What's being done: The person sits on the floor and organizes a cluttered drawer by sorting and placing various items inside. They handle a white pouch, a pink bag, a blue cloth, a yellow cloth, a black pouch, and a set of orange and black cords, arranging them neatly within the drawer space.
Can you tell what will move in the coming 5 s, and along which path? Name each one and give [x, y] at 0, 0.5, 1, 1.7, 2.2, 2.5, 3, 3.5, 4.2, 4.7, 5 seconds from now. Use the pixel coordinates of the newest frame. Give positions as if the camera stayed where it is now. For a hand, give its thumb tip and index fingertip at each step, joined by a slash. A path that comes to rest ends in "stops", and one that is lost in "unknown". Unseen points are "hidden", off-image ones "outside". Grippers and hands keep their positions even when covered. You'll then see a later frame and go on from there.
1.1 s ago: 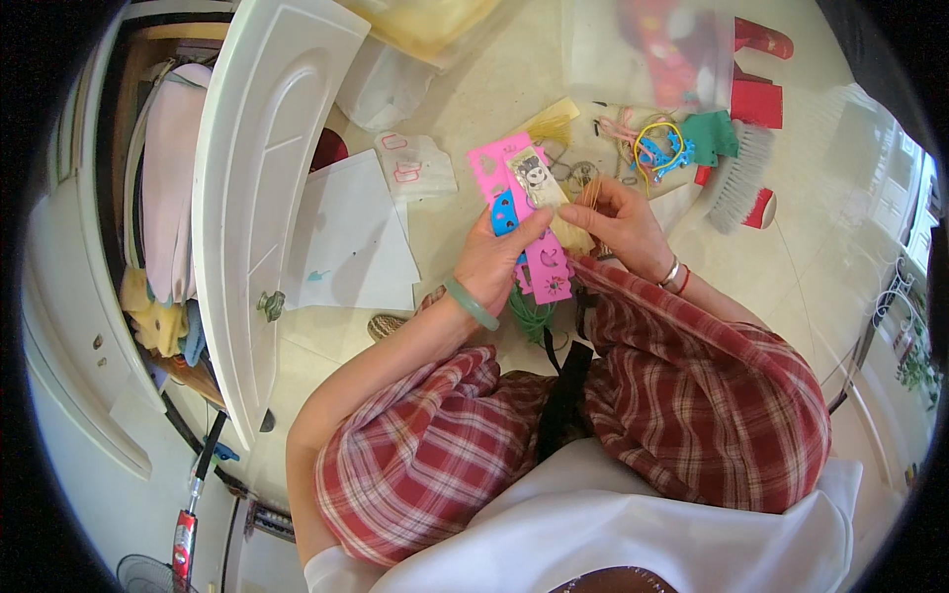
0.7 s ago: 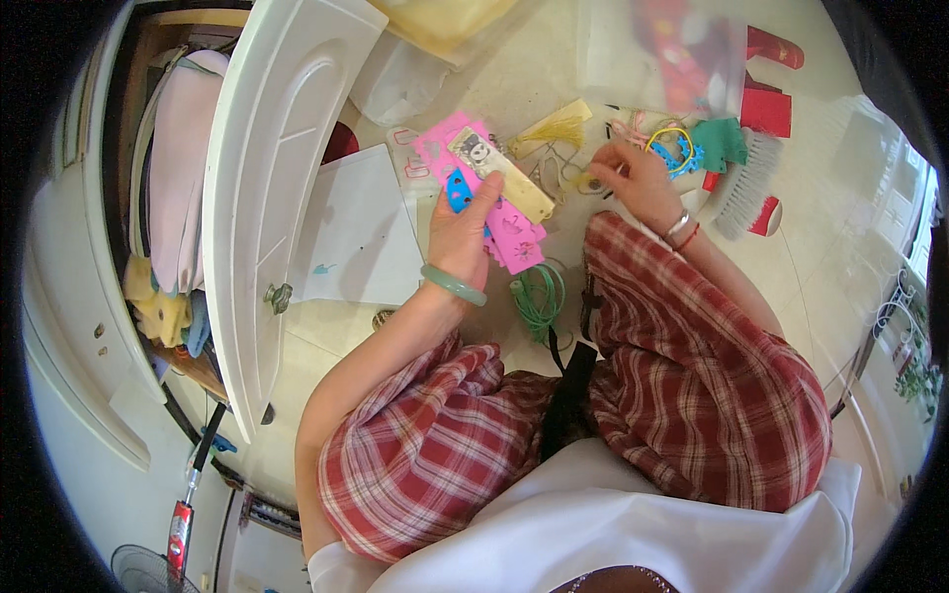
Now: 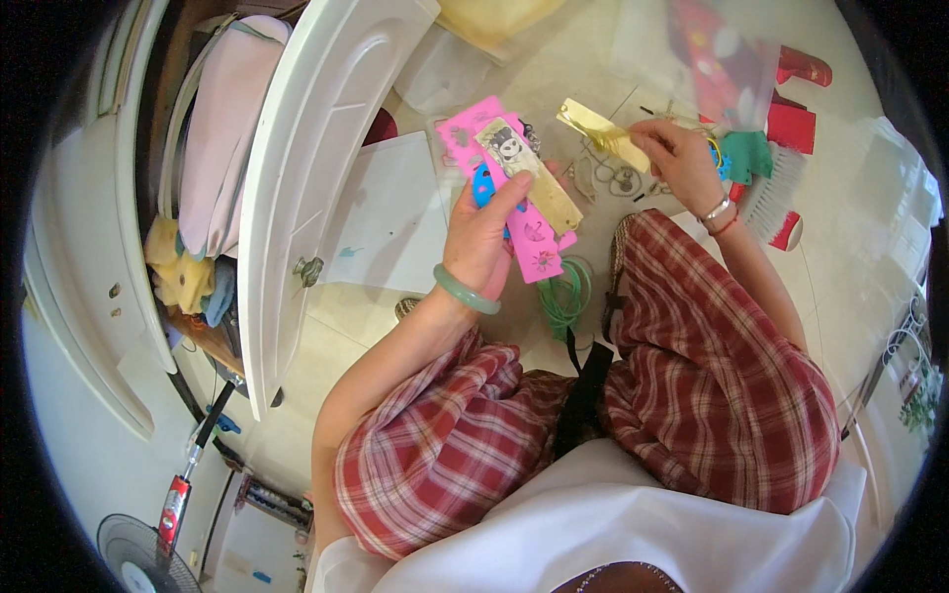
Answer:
pink and blue stencil rulers with cartoon bookmark: [509, 184] [502, 181] [478, 177] [122, 354] [137, 333] [165, 277] [159, 276] [176, 273] [239, 55] [197, 142] [228, 105]
gold bookmark with yellow tassel: [602, 133] [575, 115] [481, 149] [122, 394] [145, 356] [154, 305] [155, 301] [184, 286] [228, 40] [189, 134] [215, 105]
pale pink bag with gray trim: [230, 136] [230, 136] [230, 136] [230, 136] [230, 136] [230, 136] [230, 136] [271, 111] [231, 238] [186, 211] [186, 211]
left hand: [526, 177]/[527, 155] [512, 176]/[518, 158] [486, 169]/[504, 153] [127, 388]/[105, 316] [137, 348]/[133, 289] [147, 282]/[159, 224] [149, 288]/[159, 224] [179, 282]/[177, 231] [219, 16]/[265, 5] [182, 100]/[216, 70] [227, 67]/[272, 48]
right hand: [635, 139]/[633, 129] [625, 168]/[623, 150] [586, 204]/[592, 186] [160, 344]/[200, 320] [161, 263]/[176, 250] [126, 215]/[167, 193] [125, 202]/[145, 197] [324, 30]/[321, 3] [307, 208]/[299, 159] [273, 38]/[295, 38] outside/[208, 10]

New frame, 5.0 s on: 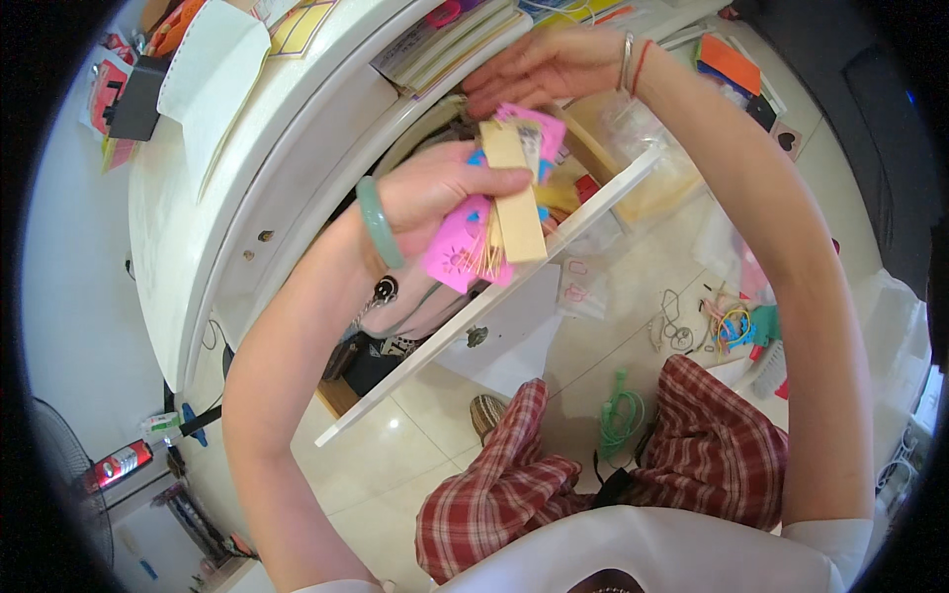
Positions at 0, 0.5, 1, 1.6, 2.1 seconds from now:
pink and blue stencil rulers with cartoon bookmark: [497, 193] [523, 155] [529, 155] [524, 173] [544, 191]
gold bookmark with yellow tassel: [513, 193] [535, 153] [542, 143] [540, 161] [565, 169]
left hand: [530, 174]/[536, 173] [523, 127]/[520, 132] [517, 125]/[508, 123] [512, 164]/[502, 133] [513, 178]/[542, 147]
right hand: [500, 67]/[478, 95] [451, 120]/[438, 109] [446, 117]/[424, 114] [502, 91]/[482, 94] [506, 71]/[482, 75]

